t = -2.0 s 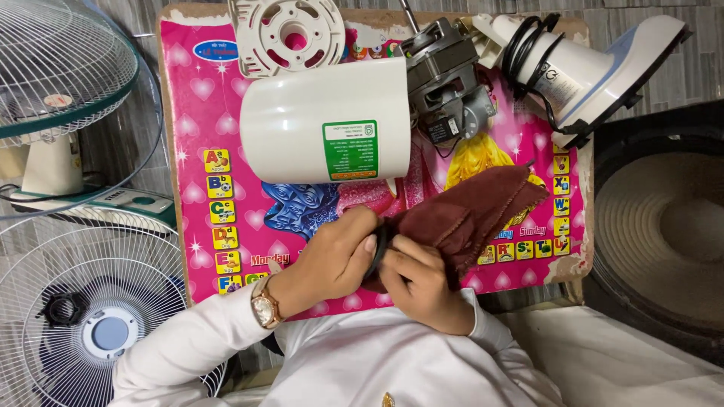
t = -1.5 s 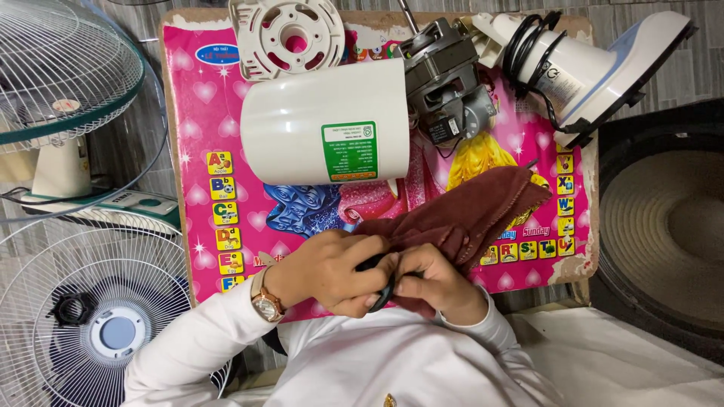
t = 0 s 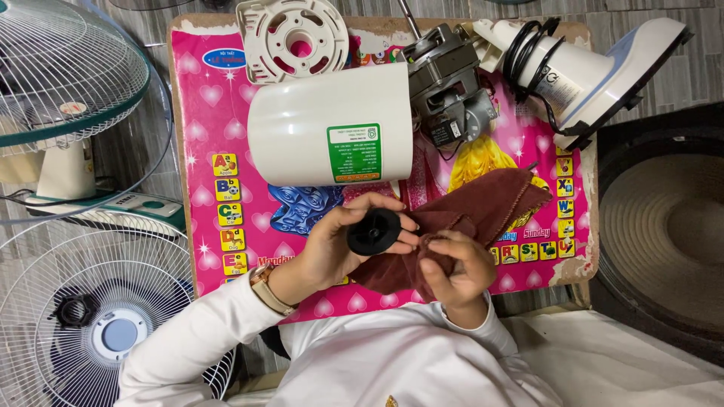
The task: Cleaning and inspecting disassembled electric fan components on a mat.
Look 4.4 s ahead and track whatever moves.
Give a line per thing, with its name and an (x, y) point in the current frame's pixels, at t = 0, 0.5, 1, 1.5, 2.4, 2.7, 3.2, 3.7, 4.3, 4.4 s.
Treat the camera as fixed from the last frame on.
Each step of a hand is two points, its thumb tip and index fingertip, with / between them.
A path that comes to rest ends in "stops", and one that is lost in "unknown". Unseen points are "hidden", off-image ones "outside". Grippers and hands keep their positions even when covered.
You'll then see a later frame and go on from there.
black plastic fan blade cap: (373, 232) (378, 231) (378, 227) (366, 230) (372, 253) (377, 244) (373, 236) (368, 245) (374, 243) (373, 240)
left hand: (360, 207)/(402, 203) (372, 211)/(404, 204) (386, 228)/(403, 216) (357, 200)/(388, 203) (371, 227)/(401, 225) (353, 209)/(402, 208) (370, 218)/(392, 216) (388, 252)/(395, 236) (367, 212)/(389, 216) (363, 209)/(386, 214)
right hand: (420, 261)/(427, 244) (392, 242)/(387, 237) (381, 246)/(382, 242) (395, 268)/(398, 268) (394, 276)/(384, 271) (403, 276)/(395, 267) (384, 250)/(381, 250) (379, 257)/(374, 261) (428, 268)/(414, 275) (447, 273)/(428, 271)

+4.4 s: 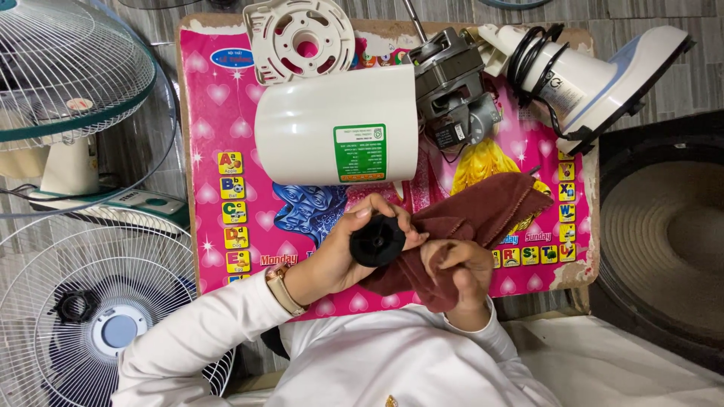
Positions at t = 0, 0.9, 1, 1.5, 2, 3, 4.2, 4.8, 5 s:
black plastic fan blade cap: (377, 241) (374, 235) (370, 227) (380, 246) (373, 244) (375, 248) (390, 253) (374, 254) (377, 253)
left hand: (367, 210)/(390, 215) (371, 209)/(387, 210) (366, 204)/(383, 205) (372, 221)/(393, 221) (366, 221)/(388, 220) (385, 265)/(404, 237) (378, 231)/(395, 238) (378, 226)/(392, 236) (383, 224)/(396, 234)
right hand: (450, 274)/(430, 272) (382, 258)/(376, 241) (380, 252)/(374, 235) (391, 279)/(388, 269) (392, 262)/(387, 250) (375, 275)/(374, 273) (380, 287)/(380, 280) (404, 266)/(405, 261) (389, 268)/(386, 263)

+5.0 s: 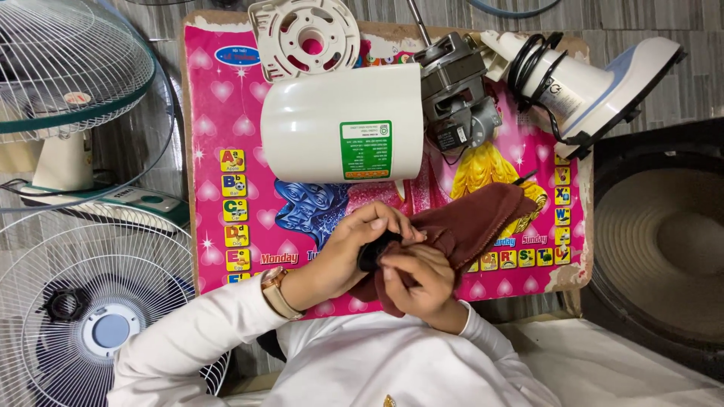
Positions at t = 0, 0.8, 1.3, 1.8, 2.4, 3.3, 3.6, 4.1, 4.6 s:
black plastic fan blade cap: (378, 251) (369, 247) (370, 247) (370, 245) (373, 246) (374, 267) (377, 265) (377, 259) (395, 242)
left hand: (385, 223)/(398, 233) (368, 218)/(403, 223) (373, 226)/(409, 219) (372, 224)/(409, 220) (375, 211)/(412, 222) (384, 237)/(410, 251) (379, 236)/(407, 247) (376, 231)/(403, 245) (399, 242)/(379, 256)
right hand: (389, 267)/(386, 262) (399, 268)/(397, 258) (383, 269)/(376, 266) (386, 266)/(380, 261) (376, 271)/(379, 258) (401, 273)/(388, 263) (392, 290)/(376, 284) (397, 289)/(384, 282) (392, 266)/(414, 245)

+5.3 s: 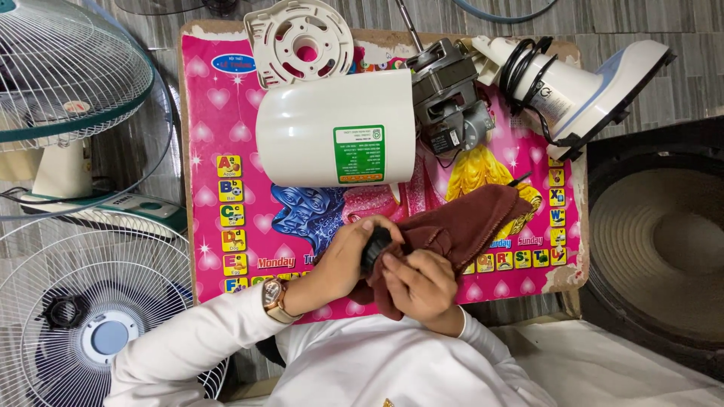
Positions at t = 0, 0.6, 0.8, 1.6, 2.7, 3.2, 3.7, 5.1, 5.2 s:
black plastic fan blade cap: (377, 251) (378, 256) (378, 252) (389, 279) (407, 244) (417, 244) (402, 268) (393, 270) (390, 266)
left hand: (372, 224)/(405, 237) (364, 229)/(395, 242) (368, 234)/(398, 233) (392, 298)/(410, 250) (407, 253)/(423, 229) (404, 246)/(399, 244) (398, 255)/(391, 258) (385, 248)/(380, 260) (384, 250)/(379, 260)
right hand: (385, 269)/(380, 258) (370, 292)/(369, 286) (415, 276)/(415, 268) (404, 282)/(400, 232) (422, 257)/(426, 234) (524, 211)/(508, 213) (455, 269)/(424, 264) (413, 277)/(413, 256) (411, 276)/(413, 255)

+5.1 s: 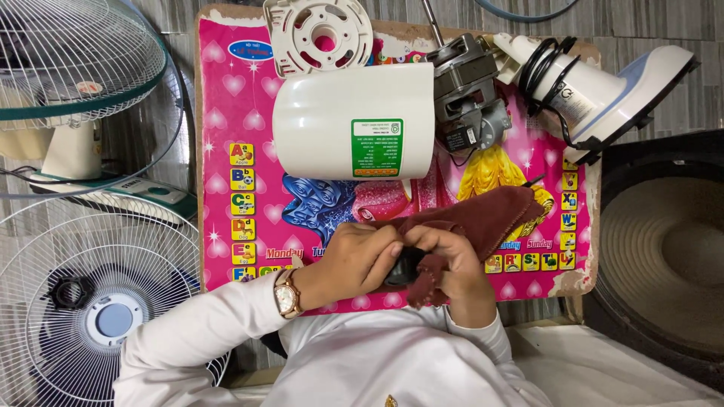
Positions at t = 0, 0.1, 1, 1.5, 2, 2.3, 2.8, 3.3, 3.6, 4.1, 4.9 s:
black plastic fan blade cap: (404, 266) (401, 261) (400, 266) (399, 258) (413, 227) (420, 245) (414, 255) (417, 241) (411, 244) (417, 225) (405, 248)
left hand: (397, 243)/(390, 255) (396, 245)/(389, 255) (394, 245)/(389, 259) (396, 232)/(390, 250) (415, 251)/(416, 208) (416, 269)/(427, 221) (414, 274)/(426, 232) (413, 255)/(424, 219) (414, 259)/(426, 222) (415, 253)/(414, 203) (413, 263)/(428, 225)
right hand: (421, 274)/(421, 252) (419, 273)/(421, 252) (417, 271)/(417, 267) (417, 276)/(404, 247) (426, 251)/(431, 233) (443, 248)/(428, 232) (438, 251)/(418, 240) (422, 263)/(429, 250) (430, 250)/(430, 247) (436, 241)/(435, 230) (422, 246)/(420, 243)

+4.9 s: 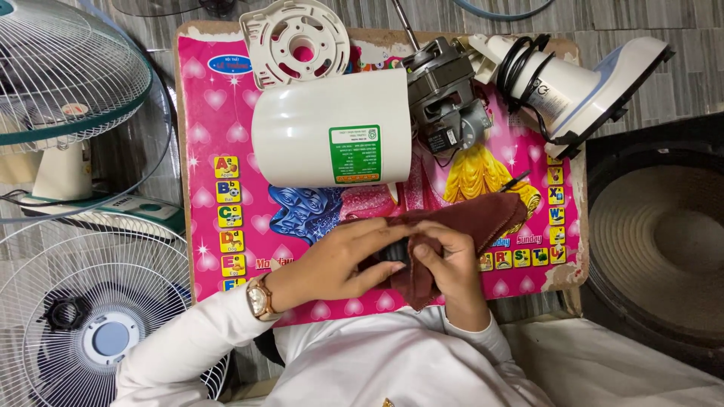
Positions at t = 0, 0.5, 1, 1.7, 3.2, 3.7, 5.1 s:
black plastic fan blade cap: (395, 251) (403, 246) (397, 260) (398, 260) (408, 253) (409, 269) (378, 256)
left hand: (401, 265)/(413, 227) (403, 266)/(410, 220) (395, 273)/(410, 238) (403, 273)/(418, 237) (403, 274)/(407, 247) (404, 284)/(412, 257) (362, 252)/(394, 239)
right hand: (412, 248)/(411, 245) (418, 247)/(432, 254) (407, 264)/(417, 259) (409, 252)/(428, 262) (429, 251)/(442, 249) (417, 263)/(421, 250) (399, 248)/(405, 251)

